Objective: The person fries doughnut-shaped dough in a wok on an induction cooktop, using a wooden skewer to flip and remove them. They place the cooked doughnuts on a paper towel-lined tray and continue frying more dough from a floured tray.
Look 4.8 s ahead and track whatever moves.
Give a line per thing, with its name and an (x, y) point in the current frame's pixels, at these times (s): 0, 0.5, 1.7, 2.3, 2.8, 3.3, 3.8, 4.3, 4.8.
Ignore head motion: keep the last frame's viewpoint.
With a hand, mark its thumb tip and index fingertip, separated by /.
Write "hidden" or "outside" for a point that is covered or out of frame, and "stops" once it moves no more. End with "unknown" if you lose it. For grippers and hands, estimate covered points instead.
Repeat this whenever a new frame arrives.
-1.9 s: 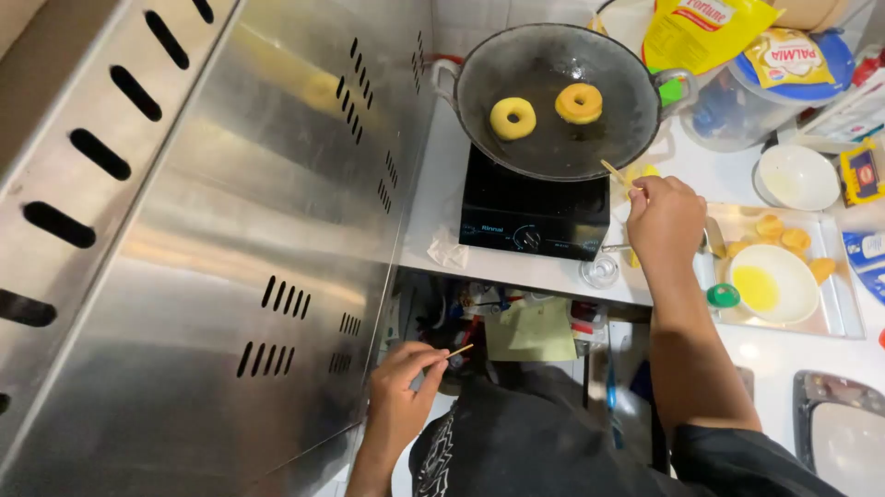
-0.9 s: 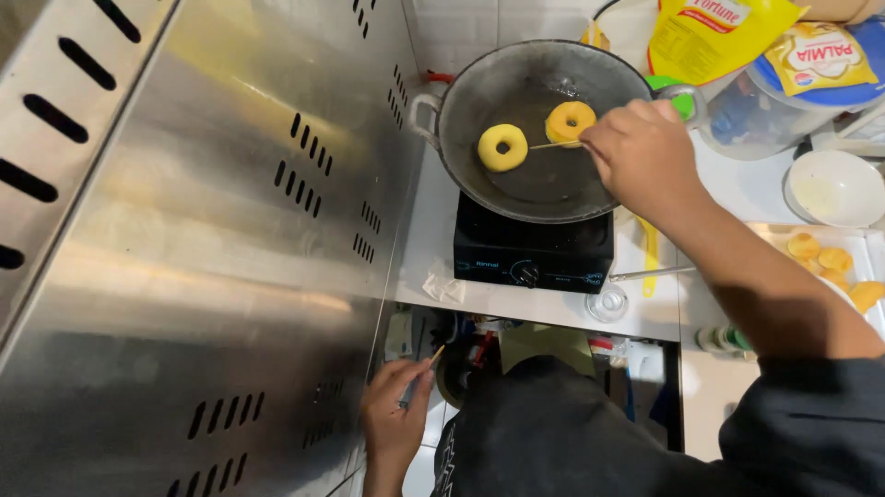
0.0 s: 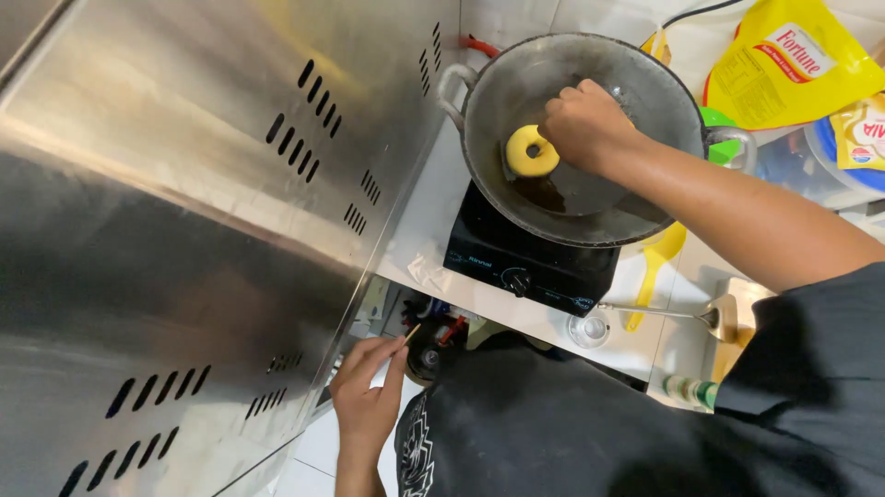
wooden skewer: (548, 155) (566, 171) (596, 183) (605, 143) (572, 119) (571, 123) (616, 97) (647, 224) (473, 435)
wooden skewer: (411, 334) (408, 341) (403, 350) (412, 336) (414, 334) (410, 340) (398, 353) (387, 413) (413, 427)
fried doughnut: (532, 150) (557, 176) (577, 201) (581, 173) (560, 154) (545, 148) (543, 129) stops
left hand: (403, 350)/(406, 340) (399, 355)/(403, 343) (400, 358)/(402, 344) (403, 351)/(405, 337) (404, 349)/(407, 336) (400, 354)/(405, 341) (392, 366)/(396, 354) (380, 423)/(386, 410) (420, 444)/(421, 435)
right hand: (555, 124)/(565, 144) (580, 151)/(577, 158) (608, 175)/(604, 179) (616, 132)/(615, 141) (588, 104)/(589, 104) (597, 105)/(591, 106) (649, 102)/(653, 95) (664, 245)/(659, 239) (468, 464)/(461, 457)

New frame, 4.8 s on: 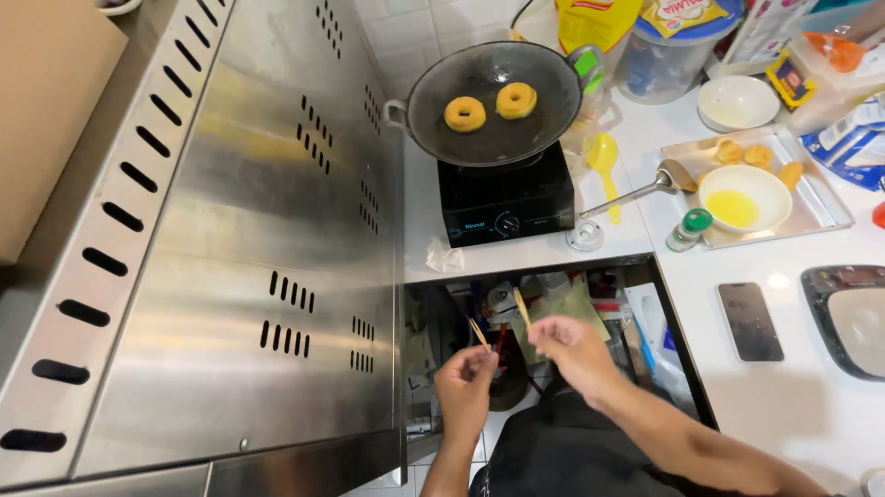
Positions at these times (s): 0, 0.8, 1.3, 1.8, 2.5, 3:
wooden skewer: (523, 309) outside outside outside outside outside
wooden skewer: (480, 335) outside outside outside outside outside
left hand: (494, 354)/(492, 350) outside outside outside outside outside
right hand: (534, 341)/(527, 339) outside outside outside outside outside

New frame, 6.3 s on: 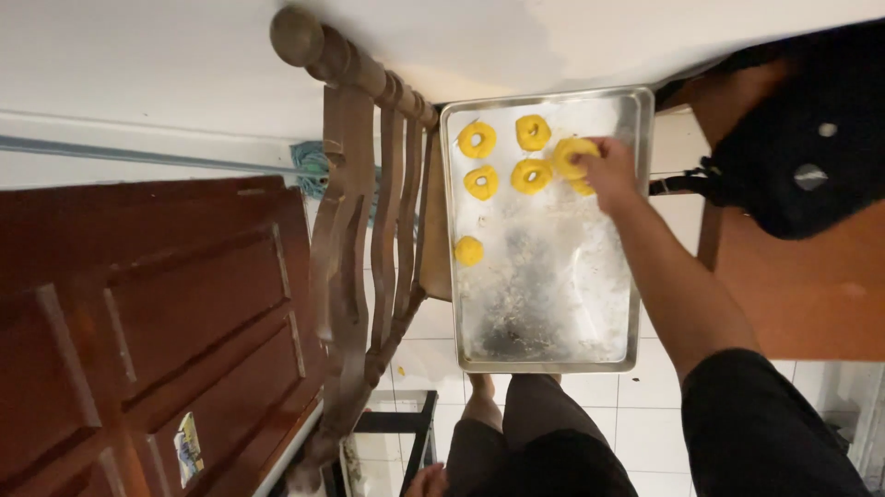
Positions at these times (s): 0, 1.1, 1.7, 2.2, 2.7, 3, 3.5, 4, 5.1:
raw dough ring: (574, 157) outside outside outside outside outside stops
left hand: (448, 474)/(444, 461) outside outside outside outside outside outside outside outside/(500, 486)
right hand: (575, 158)/(580, 144) outside outside outside outside outside outside outside (711, 466)/(719, 431)

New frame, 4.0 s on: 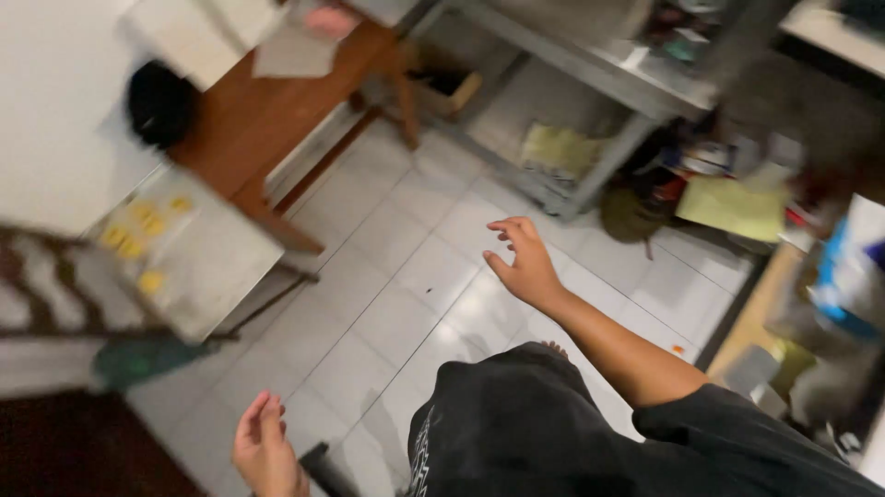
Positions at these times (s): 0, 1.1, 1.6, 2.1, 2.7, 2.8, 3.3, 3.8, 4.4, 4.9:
raw dough ring: (152, 224) (152, 224) (152, 224) (151, 224) (150, 229) (154, 229) (139, 217) (115, 202) (376, 314) (652, 477)
raw dough ring: (130, 247) (130, 247) (130, 247) (143, 243) (150, 247) (147, 247) (146, 253) (74, 257) (281, 257) (541, 275)
left hand: (272, 403)/(267, 396) (82, 314)/(79, 314) (127, 253)/(126, 248) (139, 245)/(130, 243) (148, 250)/(145, 246) (148, 250)/(146, 249) (142, 253)/(145, 249) (67, 264)/(77, 254) (273, 259)/(291, 246) (534, 271)/(544, 264)
right hand: (487, 255)/(488, 229) (177, 219)/(178, 207) (165, 210)/(164, 207) (164, 223)/(158, 217) (162, 230)/(156, 223) (165, 232)/(161, 230) (149, 219)/(149, 212) (123, 202)/(128, 198) (381, 328)/(393, 301) outside/(676, 483)

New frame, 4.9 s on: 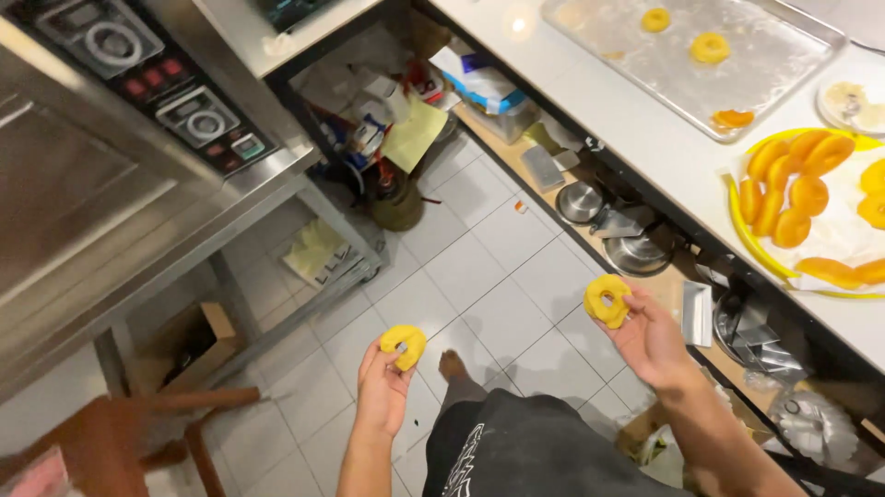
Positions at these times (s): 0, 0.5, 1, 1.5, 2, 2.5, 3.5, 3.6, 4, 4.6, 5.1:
raw dough ring: (607, 300) (634, 121) (710, 10) (691, 0) outside outside hidden hidden hidden hidden hidden
raw dough ring: (402, 347) (394, 130) (443, 42) outside (629, 10) outside hidden hidden hidden hidden hidden
left hand: (398, 350)/(395, 336) (391, 136)/(391, 132) (437, 56)/(428, 55) outside (626, 15)/(630, 16) (570, 5)/outside outside outside outside outside outside
right hand: (625, 297)/(614, 280) (638, 117)/(652, 106) (711, 7)/(719, 1) (693, 1)/outside (715, 58)/(751, 47) (679, 13)/outside (435, 398)/(387, 429) (421, 451)/(380, 486) outside outside outside

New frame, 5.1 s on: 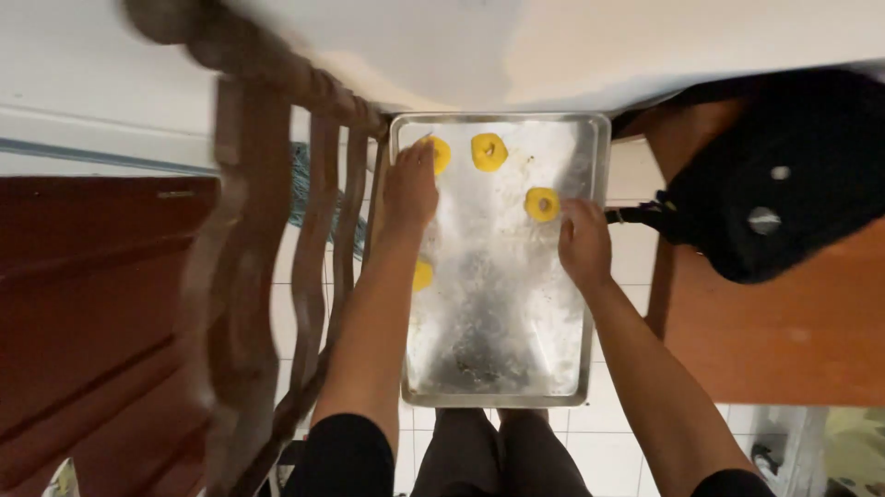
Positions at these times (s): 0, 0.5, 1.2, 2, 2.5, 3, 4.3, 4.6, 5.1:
raw dough ring: (436, 153) (435, 157) (439, 192) outside outside outside outside outside outside
raw dough ring: (542, 204) (535, 207) (527, 259) outside outside outside outside outside outside
left hand: (428, 171)/(430, 144) (429, 156)/(421, 145) (437, 197)/(433, 186) outside outside outside outside outside outside
right hand: (566, 220)/(560, 205) (538, 211)/(541, 198) (529, 265)/(532, 249) outside outside outside outside outside outside

